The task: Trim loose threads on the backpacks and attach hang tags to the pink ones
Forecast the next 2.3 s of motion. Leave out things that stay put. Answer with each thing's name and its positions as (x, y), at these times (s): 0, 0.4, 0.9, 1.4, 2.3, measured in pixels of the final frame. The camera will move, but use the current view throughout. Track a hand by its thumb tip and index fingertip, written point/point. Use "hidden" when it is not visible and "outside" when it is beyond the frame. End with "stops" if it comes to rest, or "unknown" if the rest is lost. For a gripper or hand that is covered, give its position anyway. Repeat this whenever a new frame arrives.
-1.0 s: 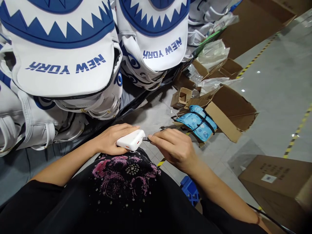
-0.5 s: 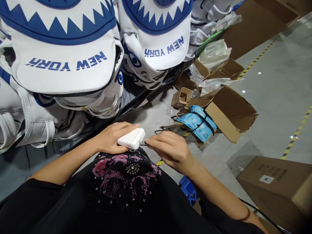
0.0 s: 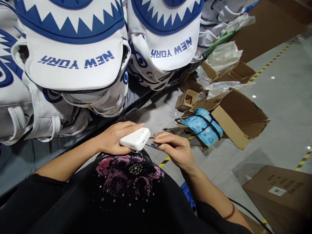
black charging cable: (153, 145) (153, 147) (149, 143) (146, 143) (141, 139)
left hand: (133, 147)/(147, 125) (133, 150)/(148, 127) (132, 142)/(140, 119) (131, 139)/(140, 122) (129, 139)/(136, 124)
right hand: (158, 146)/(155, 142) (157, 148)/(155, 143) (152, 144)/(151, 143) (147, 143)/(146, 145) (143, 138)/(144, 143)

